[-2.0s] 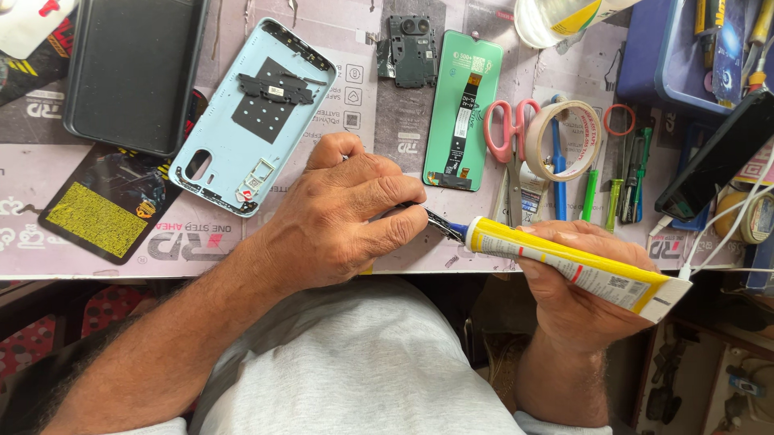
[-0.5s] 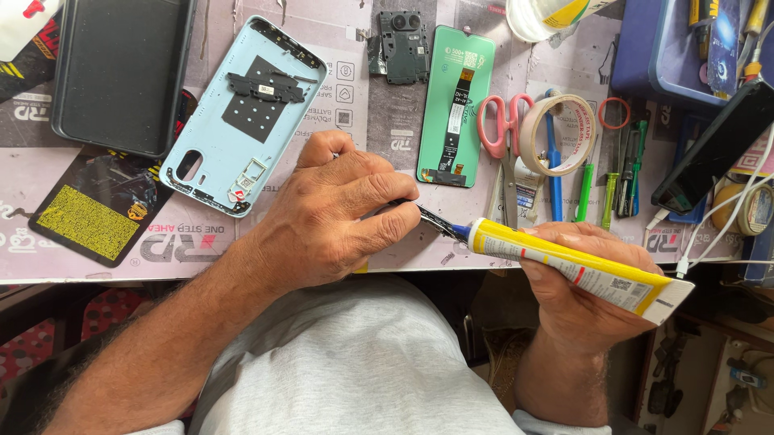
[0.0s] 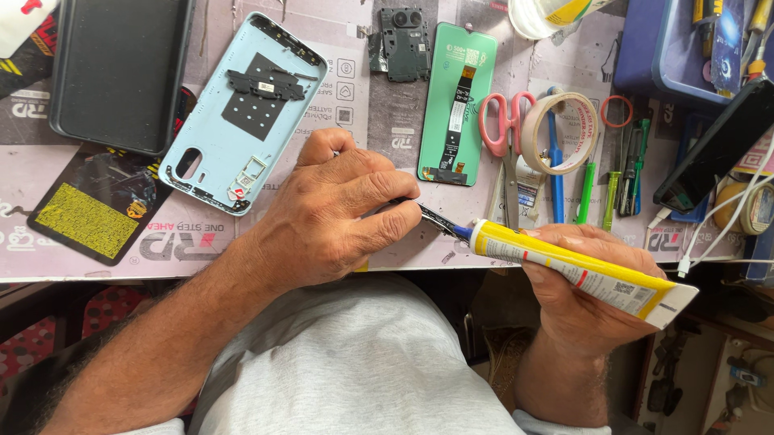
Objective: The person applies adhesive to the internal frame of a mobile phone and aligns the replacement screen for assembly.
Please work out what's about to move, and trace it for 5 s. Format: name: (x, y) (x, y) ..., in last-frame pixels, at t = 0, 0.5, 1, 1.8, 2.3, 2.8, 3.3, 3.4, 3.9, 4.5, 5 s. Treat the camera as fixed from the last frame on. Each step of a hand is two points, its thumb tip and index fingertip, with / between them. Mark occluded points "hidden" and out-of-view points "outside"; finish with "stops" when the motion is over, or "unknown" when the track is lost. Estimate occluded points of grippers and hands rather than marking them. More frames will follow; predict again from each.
yellow and white glue tube: (573, 268) (572, 263) (575, 268) (579, 269) (581, 271) (628, 274) (667, 283) (661, 285) (641, 286) (627, 282) (625, 279)
black phone internal frame: (399, 201) (398, 200) (399, 201) (398, 199) (399, 200) (402, 201) (431, 203) (431, 198) (416, 184) stops
left hand: (404, 209)/(413, 217) (404, 206)/(413, 217) (405, 211)/(415, 215) (403, 206)/(416, 216) (406, 209)/(417, 216) (402, 208)/(418, 211) (429, 184)/(447, 162) (437, 170)/(453, 147) (507, 244)/(514, 240) (511, 254)/(511, 247) (508, 272)/(519, 261)
right hand: (532, 253)/(576, 236) (533, 250)/(579, 233) (536, 253)/(581, 236) (539, 255)/(586, 239) (541, 253)/(586, 236) (598, 267)/(633, 257) (692, 301)/(671, 272) (687, 303)/(666, 274) (655, 300)/(641, 269) (634, 291)/(616, 262) (632, 290)/(614, 259)

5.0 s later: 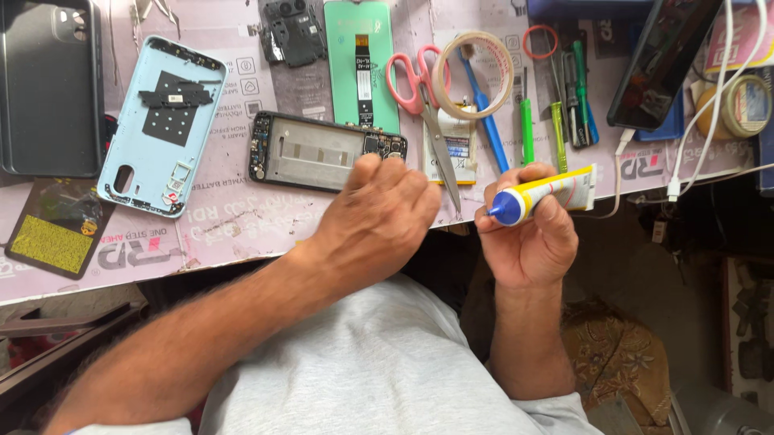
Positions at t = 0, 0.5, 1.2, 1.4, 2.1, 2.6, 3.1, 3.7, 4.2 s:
yellow and white glue tube: (543, 196) (432, 192) (398, 186) (399, 186) (399, 191) (400, 192) (406, 192) (439, 192) (444, 195)
left hand: (421, 212)/(427, 199) (350, 222)/(353, 207) (320, 234)/(325, 206) (323, 236)/(330, 210) (328, 238)/(339, 213) (333, 237)/(345, 213) (331, 234)/(341, 217) stops
right hand: (553, 205)/(529, 180) (451, 197)/(414, 174) (417, 188)/(381, 175) (416, 188)/(381, 175) (416, 194)/(381, 180) (419, 195)/(382, 182) (421, 198)/(386, 179) (432, 208)/(415, 181) (425, 210)/(418, 179)

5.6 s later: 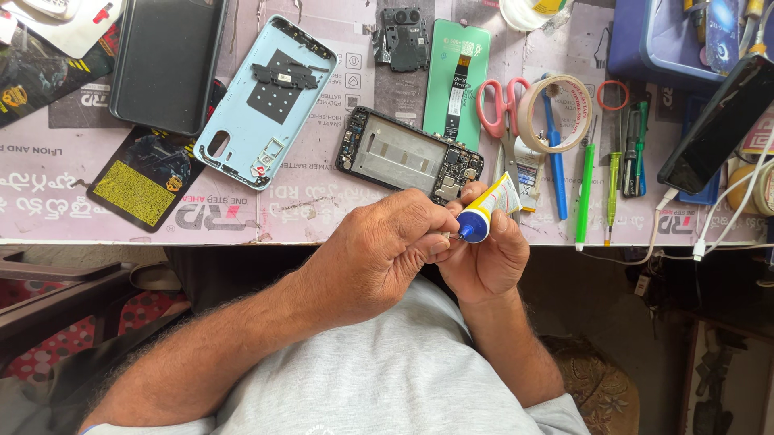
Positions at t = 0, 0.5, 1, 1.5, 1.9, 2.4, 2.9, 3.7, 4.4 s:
yellow and white glue tube: (489, 209) (490, 209) (501, 210) (537, 244) (529, 240) (517, 228) (632, 177) (581, 164) (581, 164)
black phone internal frame: (409, 156) (409, 156) (409, 156) (409, 156) (409, 156) (409, 156) (409, 156) (424, 174) (434, 186)
small white glue cap: hidden hidden (440, 231) (435, 224) (432, 220) hidden hidden hidden (559, 215)
left hand: (449, 246)/(456, 231) (448, 245)/(454, 233) (441, 240)/(442, 229) (440, 238)/(443, 226) (446, 226)/(439, 214) (437, 215)/(434, 222) (410, 228)/(435, 160) (385, 180)/(418, 147) (414, 205)/(425, 195)
right hand: (503, 217)/(469, 194) (505, 218)/(470, 195) (507, 222)/(482, 194) (496, 249)/(517, 213) (480, 241)/(505, 206) (478, 231)/(496, 200) (565, 203)/(610, 164) (460, 200)/(485, 150) (464, 209)/(475, 195)

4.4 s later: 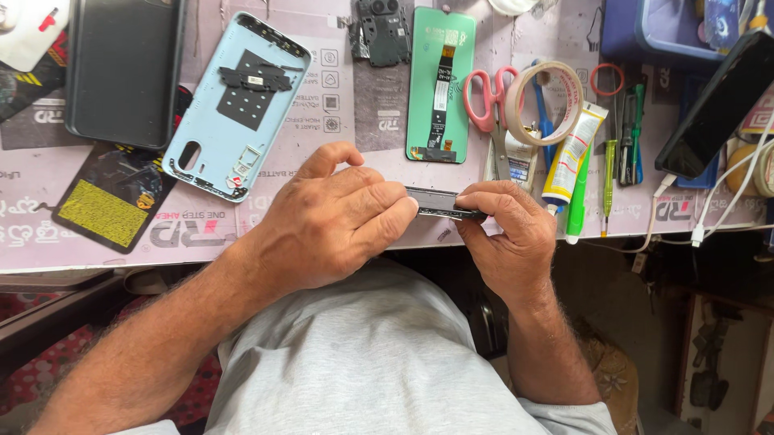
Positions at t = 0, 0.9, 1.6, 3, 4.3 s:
black phone internal frame: (417, 201) (406, 195) (405, 193) (411, 186) (402, 165)
left hand: (398, 219)/(409, 208) (399, 218)/(426, 211) (401, 209)/(431, 194) (394, 218)/(416, 186) (347, 149)/(369, 111)
right hand: (454, 213)/(464, 200) (461, 207)/(477, 206) (460, 202)/(483, 202) (459, 185)/(481, 164) (449, 201)/(460, 200)

